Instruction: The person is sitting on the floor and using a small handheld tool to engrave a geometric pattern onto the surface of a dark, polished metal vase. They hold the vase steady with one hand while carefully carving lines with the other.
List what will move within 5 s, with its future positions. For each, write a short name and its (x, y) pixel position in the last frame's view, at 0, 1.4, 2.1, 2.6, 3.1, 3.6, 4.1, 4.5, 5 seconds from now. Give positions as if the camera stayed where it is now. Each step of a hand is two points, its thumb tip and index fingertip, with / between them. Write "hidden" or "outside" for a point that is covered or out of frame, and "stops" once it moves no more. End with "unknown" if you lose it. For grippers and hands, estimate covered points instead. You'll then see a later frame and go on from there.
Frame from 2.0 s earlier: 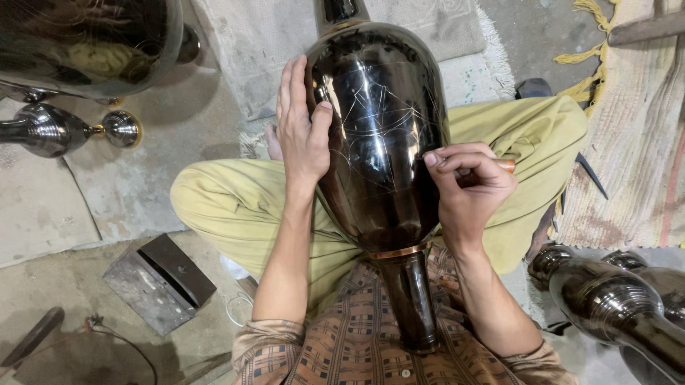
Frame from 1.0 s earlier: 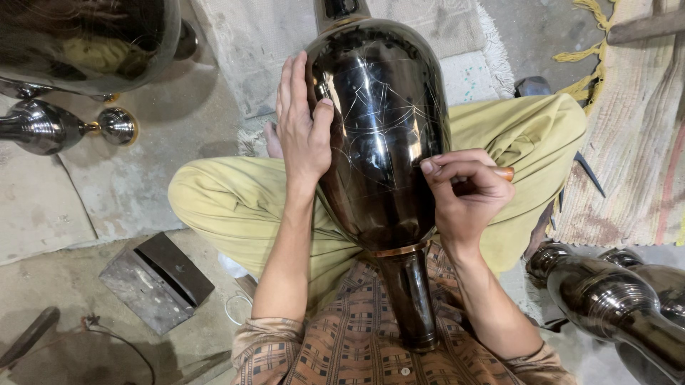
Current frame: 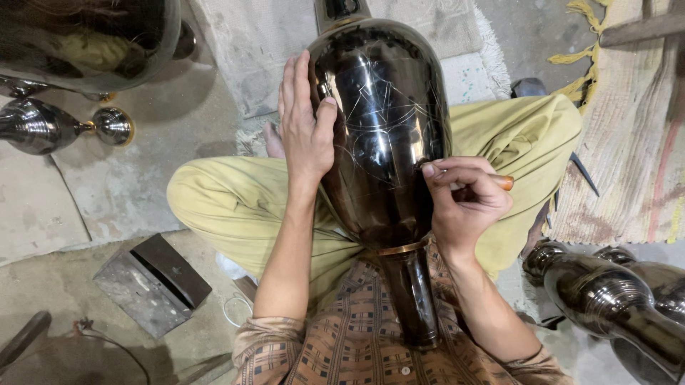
engraving tool with orange wooden handle: (474, 178) (464, 195) (454, 204) (487, 169) (489, 151) (491, 137) (436, 120) (410, 118) (404, 120)
left hand: (329, 103)/(302, 54) (328, 100)/(297, 56) (326, 102)/(296, 56) (321, 99)/(291, 57) (298, 104)/(284, 76) (290, 115)/(294, 88) (340, 79)/(325, 36) stops
right hand: (427, 163)/(437, 178) (418, 177)/(424, 192) (410, 190)/(414, 205) (460, 163)/(464, 166) (450, 74)/(442, 102) (477, 115)/(470, 99) (395, 133)/(395, 111) (373, 126)/(371, 114) (374, 129)/(365, 126)

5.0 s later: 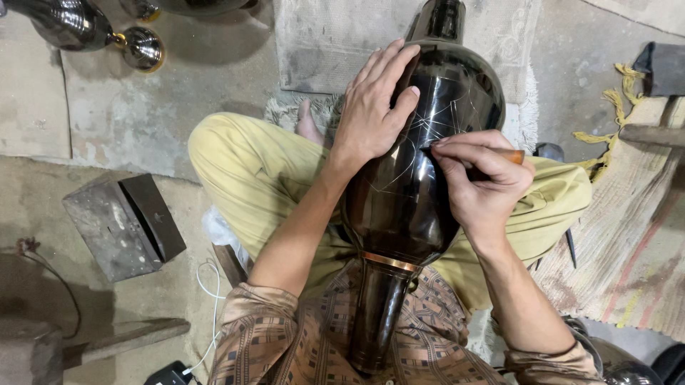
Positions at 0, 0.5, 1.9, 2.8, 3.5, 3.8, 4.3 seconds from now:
right hand: (443, 151)/(441, 145) (443, 152)/(441, 146) (435, 151)/(435, 149) (434, 151)/(434, 152) (432, 159)/(433, 160) stops

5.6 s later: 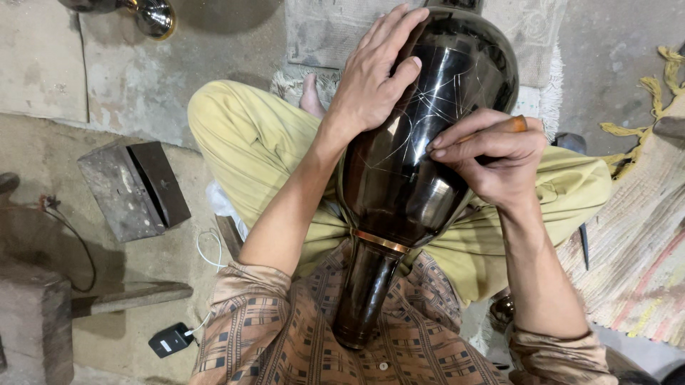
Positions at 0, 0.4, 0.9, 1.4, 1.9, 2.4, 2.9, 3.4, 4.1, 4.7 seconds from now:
dark polished metal vase with copper band and engraved pattern: (417, 130) (416, 130) (417, 131) (416, 130) (416, 129) (415, 130) (417, 133) (434, 135) (447, 133) (448, 132)
engraving tool with orange wooden handle: (481, 136) (480, 140) (482, 143) (484, 145) (485, 149) (486, 152) (489, 156) (543, 124) (556, 133) (551, 138)
right hand: (449, 146)/(444, 153) (449, 152)/(444, 156) (451, 156)/(448, 159) (452, 157)/(448, 162) (456, 164)/(453, 170) (456, 167)/(455, 174) (464, 171)/(461, 175) (502, 121)/(521, 101) (505, 137)/(522, 130) (505, 139)/(520, 143)

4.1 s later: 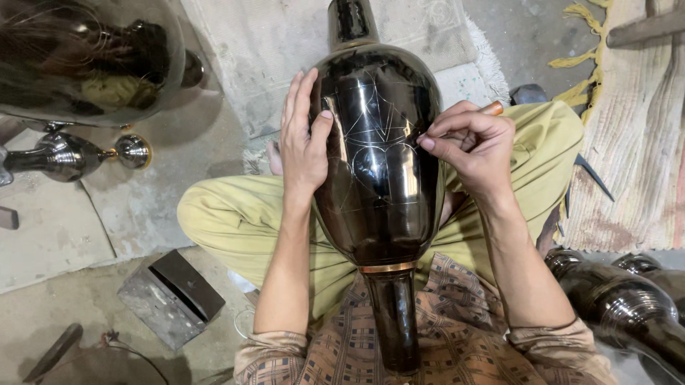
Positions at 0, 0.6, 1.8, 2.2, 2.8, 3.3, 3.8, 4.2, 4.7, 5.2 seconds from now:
engraving tool with orange wooden handle: (463, 123) (464, 128) (469, 145) (469, 152) (472, 162) (473, 168) (471, 174) (472, 175) (470, 181) (469, 187)
right hand: (425, 143)/(433, 134) (427, 145)/(438, 145) (428, 152)/(439, 154) (429, 155)/(440, 158) (431, 158)/(440, 162) (432, 160)/(439, 164) (431, 164)/(439, 170) (431, 164)/(438, 172) (428, 169)/(435, 177) (426, 174)/(435, 184)

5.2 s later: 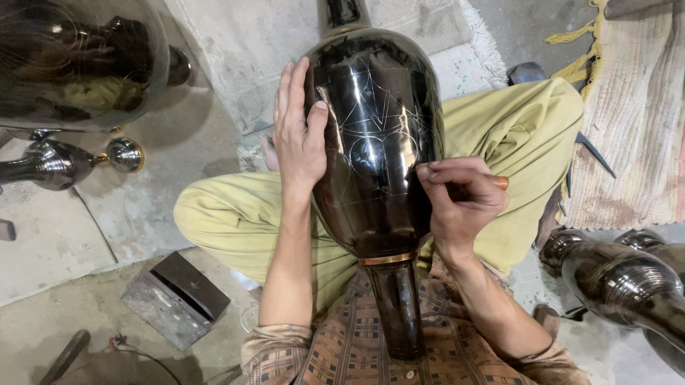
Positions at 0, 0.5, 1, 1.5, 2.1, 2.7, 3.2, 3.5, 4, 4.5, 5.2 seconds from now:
engraving tool with orange wooden handle: (468, 176) (467, 182) (465, 187) (464, 191) (458, 198) (458, 200) (455, 203) (451, 207) (502, 165) (473, 81) (481, 106)
left hand: (319, 104)/(301, 60) (319, 104)/(301, 62) (321, 104)/(301, 61) (321, 102)/(301, 60) (323, 101)/(302, 60) (325, 103)/(303, 61) (325, 102)/(303, 61) (327, 104)/(304, 60) (309, 103)/(295, 64) (300, 108)/(282, 82) (288, 139)/(274, 108)
right hand: (423, 165)/(432, 175) (420, 171)/(429, 180) (417, 173)/(427, 183) (418, 176)/(425, 186) (411, 184)/(419, 195) (412, 186)/(420, 198) (408, 189)/(416, 200) (404, 194)/(410, 206) (471, 164)/(473, 162) (454, 72)/(441, 87) (461, 99)/(456, 79)

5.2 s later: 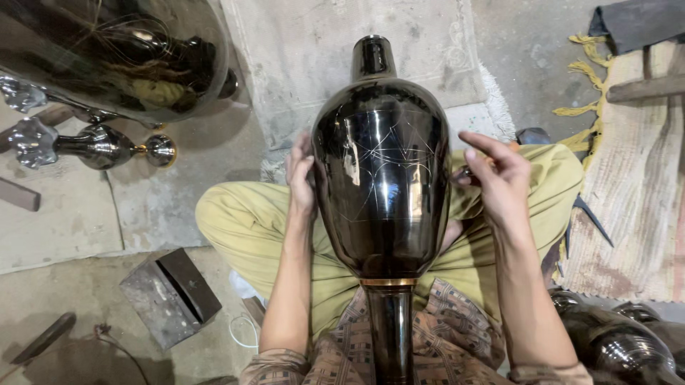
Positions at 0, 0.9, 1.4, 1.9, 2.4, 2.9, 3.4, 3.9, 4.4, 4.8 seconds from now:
dark polished metal vase with copper band and engraved pattern: (382, 183) (372, 180) (368, 176) stops
engraving tool with orange wooden handle: (485, 160) (418, 161) (414, 161) (415, 159) (413, 160) (412, 161) stops
left hand: (309, 156)/(301, 128) (339, 141)/(323, 108) stops
right hand: (469, 152)/(467, 135) (384, 164)/(385, 155) (383, 165)/(381, 161) (383, 164)/(382, 160) (381, 168)/(380, 167) (381, 167)/(379, 168) (383, 167)/(379, 167) (383, 167)/(380, 169) (381, 169)/(378, 170) (381, 172)/(380, 173)

